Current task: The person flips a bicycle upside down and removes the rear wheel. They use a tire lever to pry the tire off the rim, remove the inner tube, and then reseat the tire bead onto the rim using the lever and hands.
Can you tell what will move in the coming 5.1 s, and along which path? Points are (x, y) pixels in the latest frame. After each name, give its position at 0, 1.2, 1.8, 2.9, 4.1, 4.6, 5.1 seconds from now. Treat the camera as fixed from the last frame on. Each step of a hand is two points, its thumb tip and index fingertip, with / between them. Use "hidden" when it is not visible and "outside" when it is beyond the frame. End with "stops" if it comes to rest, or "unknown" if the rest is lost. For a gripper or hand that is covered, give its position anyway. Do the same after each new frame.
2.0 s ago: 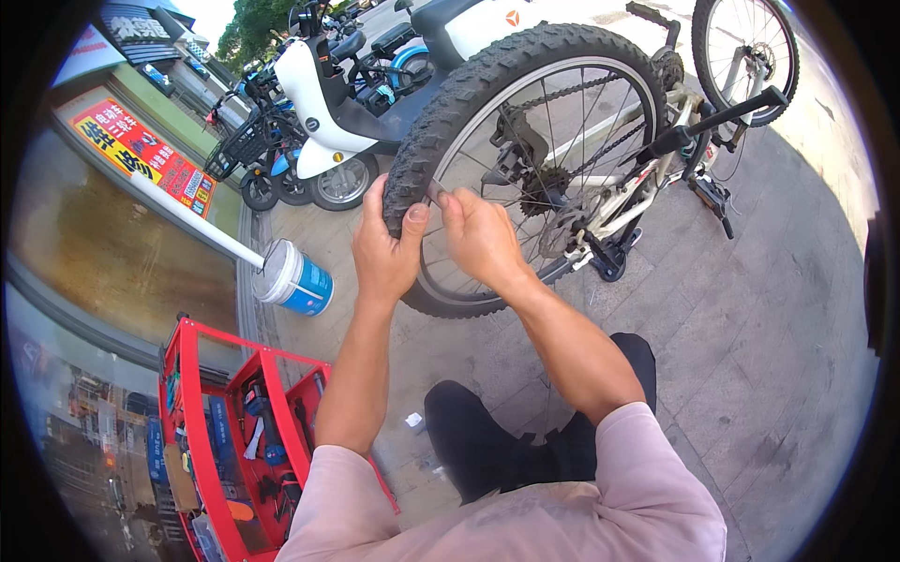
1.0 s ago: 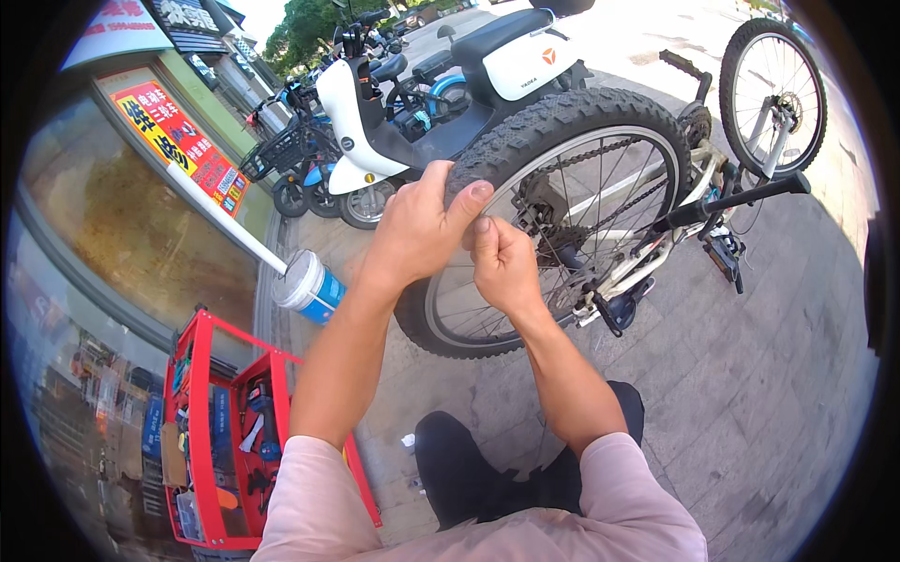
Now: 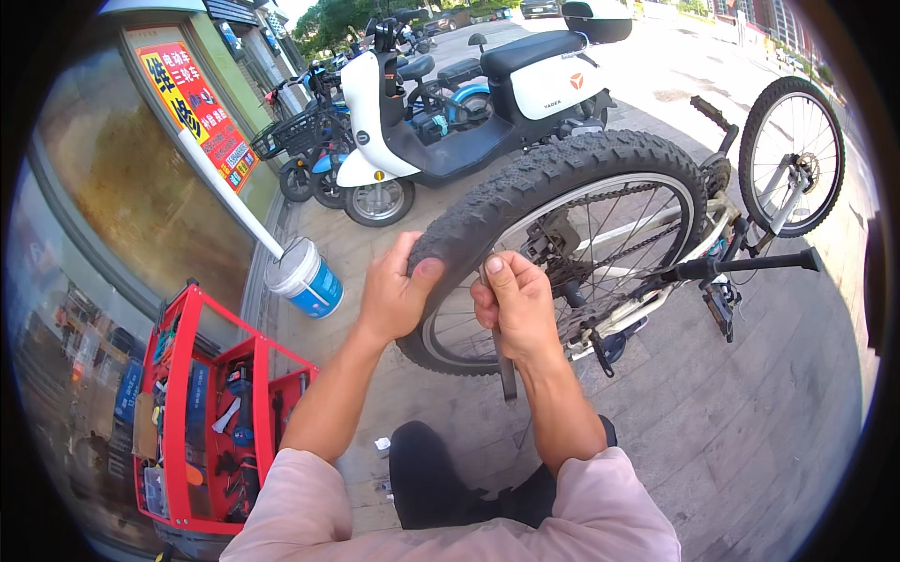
white mountain bicycle: (675, 260) (659, 265) (660, 263) (644, 285) (659, 273) (667, 262) (672, 272)
metal tire lever: (498, 330) (462, 323) (463, 323) (505, 347) (484, 311) (519, 319) (529, 347)
left hand: (440, 259)/(429, 241) (435, 323)/(409, 266) (446, 294)/(423, 259) (428, 325)/(394, 278) (434, 325)/(416, 271) (446, 341)/(407, 296) (462, 322)/(444, 288)
right hand: (492, 251)/(483, 268) (453, 312)/(453, 325) (462, 304)/(454, 325) (466, 327)/(474, 336) (482, 277)/(464, 298) (517, 247)/(499, 276) (585, 293)/(557, 305)

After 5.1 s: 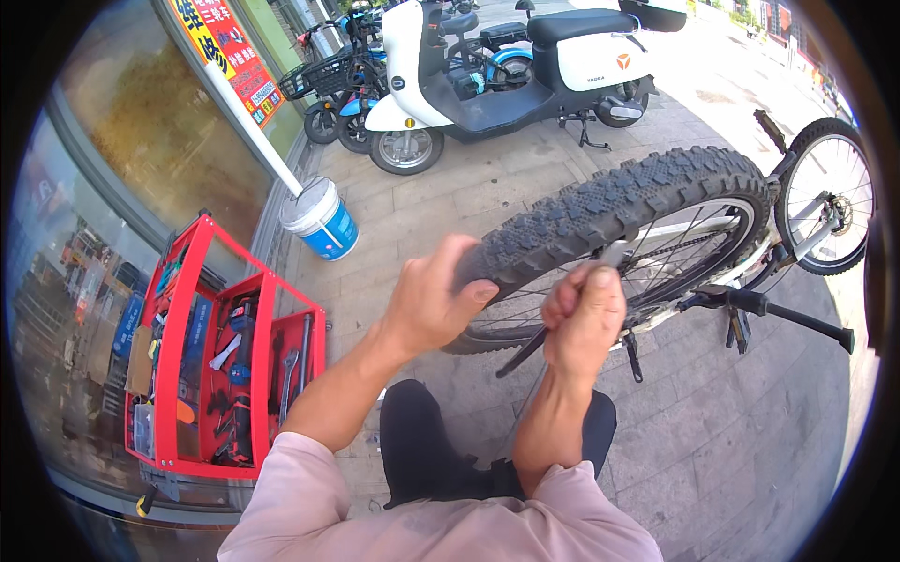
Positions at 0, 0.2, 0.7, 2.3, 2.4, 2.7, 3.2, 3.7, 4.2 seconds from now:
white mountain bicycle: (710, 274) (683, 271) (721, 296) (709, 240) (689, 235) (753, 219) (729, 221) (728, 217) (738, 215)
metal tire lever: (555, 323) (780, 259) (525, 326) (769, 375) (769, 354) (807, 244) (817, 258) (821, 271) (820, 291)
left hand: (490, 287)/(472, 247) (458, 305)/(441, 269) (464, 326)/(441, 262) (419, 218)/(376, 182) (389, 218)/(349, 186) (371, 221)/(309, 207) (319, 269)/(291, 238) (341, 239)/(307, 222) (339, 210)/(299, 206)
right hand: (623, 277)/(591, 284) (820, 247)/(777, 233) (509, 318)/(507, 312) (770, 349)/(769, 358) (779, 318)/(780, 326) (803, 235)/(813, 242) (808, 233)/(817, 230) (813, 241)/(819, 236) (816, 255)/(821, 261)

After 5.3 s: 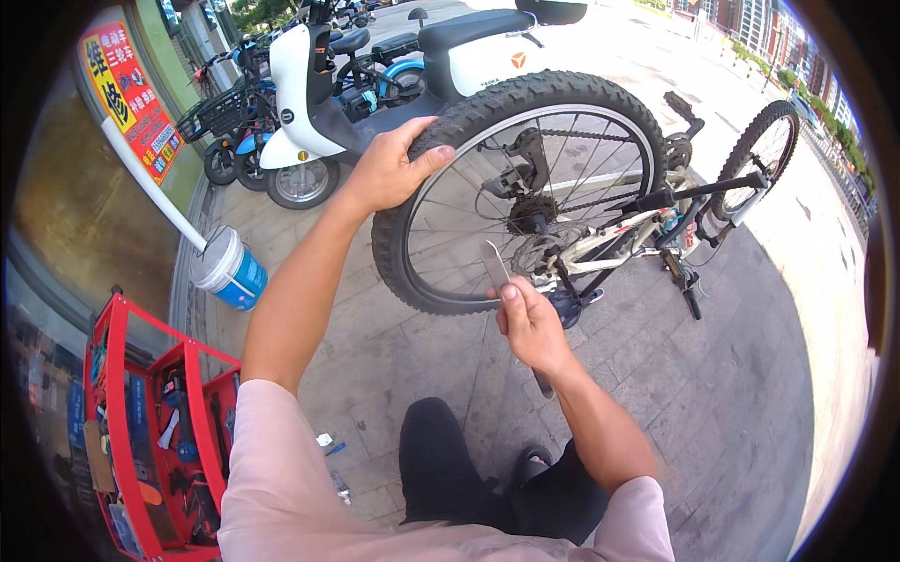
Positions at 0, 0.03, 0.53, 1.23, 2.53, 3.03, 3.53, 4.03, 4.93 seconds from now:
white mountain bicycle: (619, 232) (621, 232) (607, 223) (612, 225) (608, 219) (608, 219) (599, 225) (600, 217) (605, 226)
metal tire lever: (517, 312) (503, 298) (441, 242) (445, 222) (444, 211) (426, 240) (442, 217) (478, 176) (460, 224)
left hand: (455, 154)/(439, 125) (452, 154)/(436, 125) (427, 163)/(414, 135) (425, 156)/(407, 132) (419, 171)/(393, 134) (400, 180)/(386, 158) (403, 178)/(389, 157) (417, 197)/(395, 148) (385, 229)/(362, 184)
right hand: (507, 288)/(494, 298) (490, 274)/(480, 284) (423, 245)/(430, 253) (415, 208)/(413, 224) (424, 200)/(423, 213) (407, 231)/(408, 243) (424, 214)/(418, 222) (454, 180)/(447, 173) (437, 222)/(434, 215)

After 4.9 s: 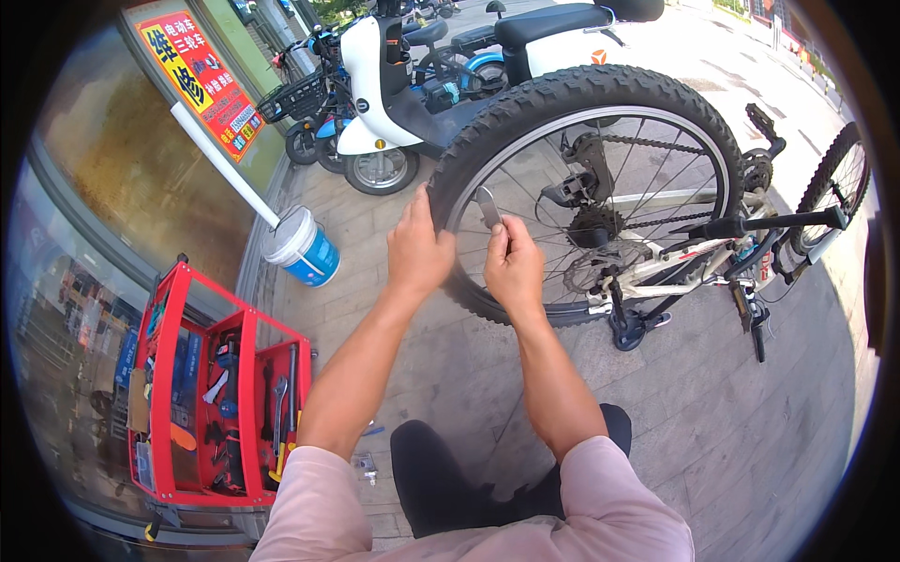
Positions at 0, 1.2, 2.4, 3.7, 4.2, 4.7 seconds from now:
metal tire lever: (499, 239) (481, 218) (539, 436) (494, 432) stops
left hand: (441, 230)/(420, 183) (461, 243)/(423, 195) (448, 246)/(418, 186) (480, 279)/(449, 261) (470, 309)/(452, 290) (457, 254)/(421, 199)
right hand: (495, 228)/(494, 220) (502, 189)/(503, 183) (499, 426)/(500, 423) (438, 239)/(451, 232) (443, 291)/(452, 271) (466, 282)/(462, 269)

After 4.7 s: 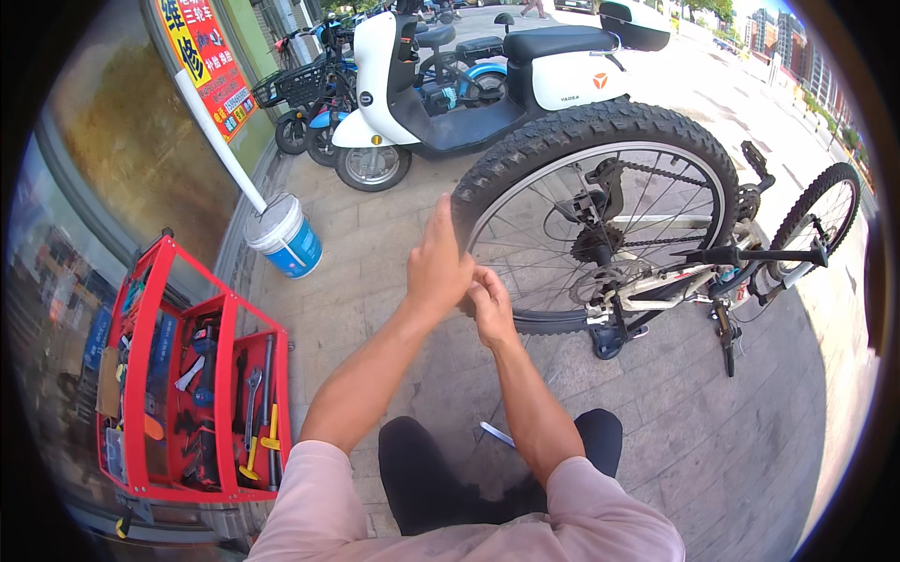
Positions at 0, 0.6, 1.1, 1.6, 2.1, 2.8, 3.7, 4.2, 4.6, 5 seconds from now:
left hand: (467, 254)/(440, 197) (479, 292)/(447, 267) (456, 271)/(420, 226) (462, 276)/(424, 235) (470, 282)/(431, 263) (477, 283)/(435, 265) (534, 175)/(513, 147) (494, 182)/(486, 162) (474, 200)/(472, 181) (463, 220)/(462, 196)
right hand: (471, 283)/(467, 270) (449, 294)/(464, 280) (461, 299)/(463, 267) (466, 314)/(459, 290) (469, 277)/(478, 259) (460, 275)/(482, 263) (452, 275)/(466, 264) (459, 261)/(476, 239) (472, 248)/(481, 229) (472, 249)/(487, 226)

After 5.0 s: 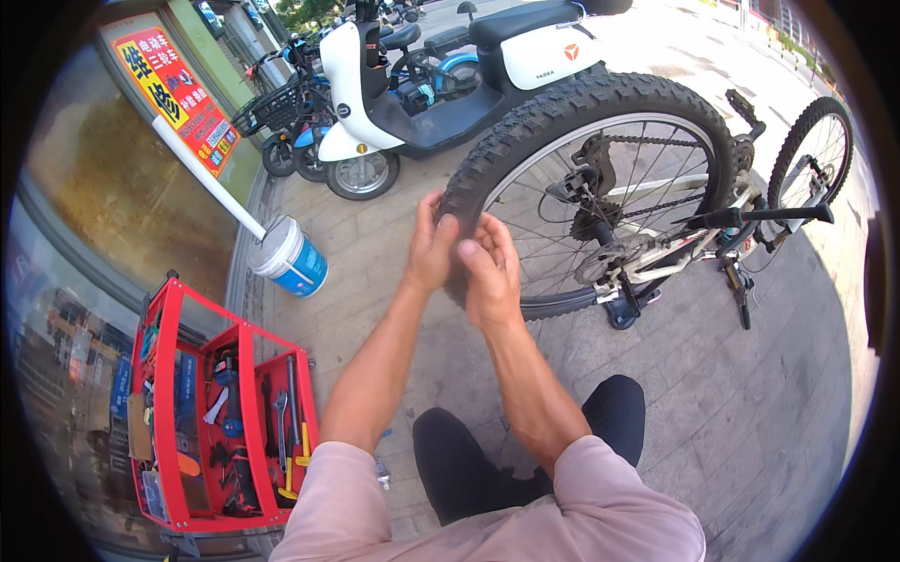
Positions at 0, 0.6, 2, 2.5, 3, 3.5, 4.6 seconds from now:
left hand: (451, 214)/(448, 190) (524, 159)/(489, 113) (467, 241)/(438, 187) (462, 267)/(422, 224) (473, 267)/(415, 237) (476, 227)/(444, 183) (466, 256)/(428, 215)
right hand: (462, 242)/(475, 216) (457, 284)/(463, 256) (460, 303)/(459, 271) (459, 316)/(459, 287) (479, 207)/(507, 182) (470, 223)/(499, 193) (442, 298)/(471, 271)

